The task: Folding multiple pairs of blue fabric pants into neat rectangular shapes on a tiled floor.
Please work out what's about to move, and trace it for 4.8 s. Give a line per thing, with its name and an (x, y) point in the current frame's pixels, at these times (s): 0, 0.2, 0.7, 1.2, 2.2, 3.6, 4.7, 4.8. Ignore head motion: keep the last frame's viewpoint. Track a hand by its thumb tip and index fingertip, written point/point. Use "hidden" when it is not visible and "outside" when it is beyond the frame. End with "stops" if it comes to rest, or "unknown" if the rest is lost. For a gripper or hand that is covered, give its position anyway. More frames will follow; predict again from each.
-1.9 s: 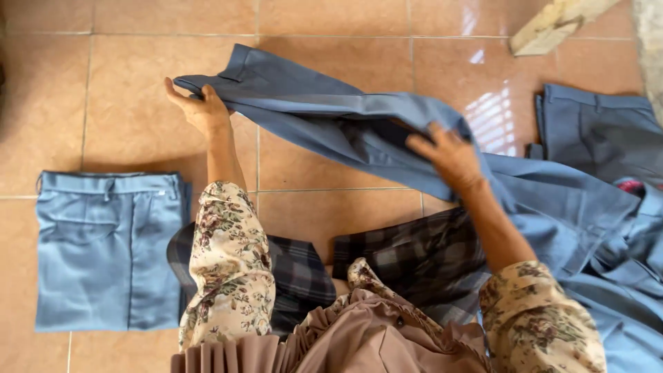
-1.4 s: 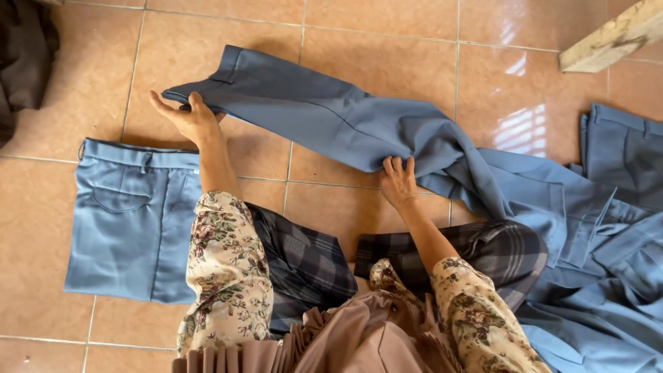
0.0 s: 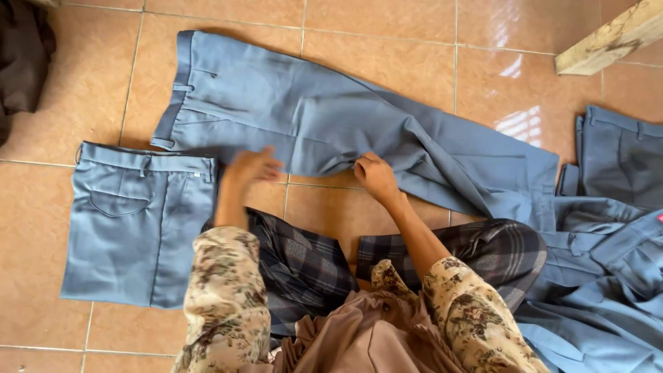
blue fabric pants: (352, 126) (346, 122) (323, 131) (300, 135) (297, 137) (303, 136) (328, 148) (320, 149)
left hand: (269, 149)/(272, 159) (348, 150)/(339, 169) (257, 138)/(258, 141) (252, 144)/(248, 157) (239, 147)/(239, 158) (274, 151)/(258, 138) (402, 175)/(405, 180) (352, 162)/(361, 166)
right hand: (357, 169)/(358, 168) (357, 167)/(358, 166) (370, 191)/(359, 173) (443, 193)/(429, 180) (437, 178)/(445, 172) (435, 194)/(454, 197) (451, 130)/(465, 115) (401, 136)/(418, 120)

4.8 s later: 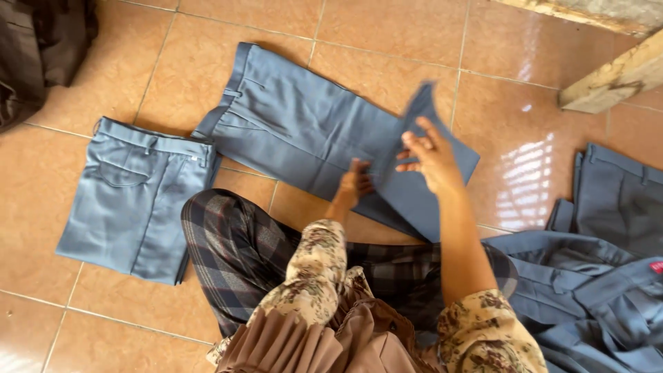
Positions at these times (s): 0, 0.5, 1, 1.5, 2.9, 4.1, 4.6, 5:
blue fabric pants: (331, 140) (335, 142) (331, 142) (363, 179) (341, 169) stops
left hand: (359, 158)/(367, 165) (326, 171)/(321, 164) (331, 188)/(332, 171) (391, 247)/(393, 223) (299, 164)/(292, 159) (314, 177)/(310, 158) stops
right hand: (408, 133)/(426, 123) (437, 193)/(456, 189) (444, 191)/(456, 188) (439, 161)/(448, 147) (353, 205)/(366, 190) (317, 170)/(321, 150) (406, 149)/(422, 138) (348, 185)/(355, 170)

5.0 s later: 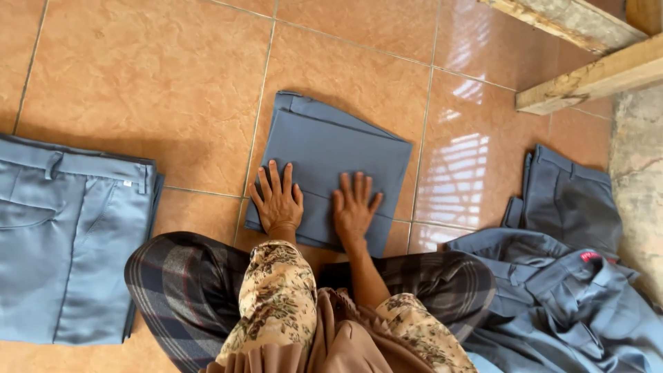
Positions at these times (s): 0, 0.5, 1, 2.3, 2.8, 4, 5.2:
blue fabric pants: (331, 171) (329, 169) (335, 172) (347, 162) (339, 184) (11, 240) outside
left hand: (295, 183)/(289, 162) (295, 178)/(286, 158) (287, 194)/(267, 189) (343, 227)/(322, 235) (341, 251)/(325, 246) (71, 329)/(42, 333) (35, 285)/outside
right hand: (335, 190)/(343, 173) (361, 188)/(376, 172) (321, 251)/(346, 203) (360, 211)/(355, 214) (391, 180)/(392, 182) (125, 196)/(142, 158) (56, 239)/(18, 196)

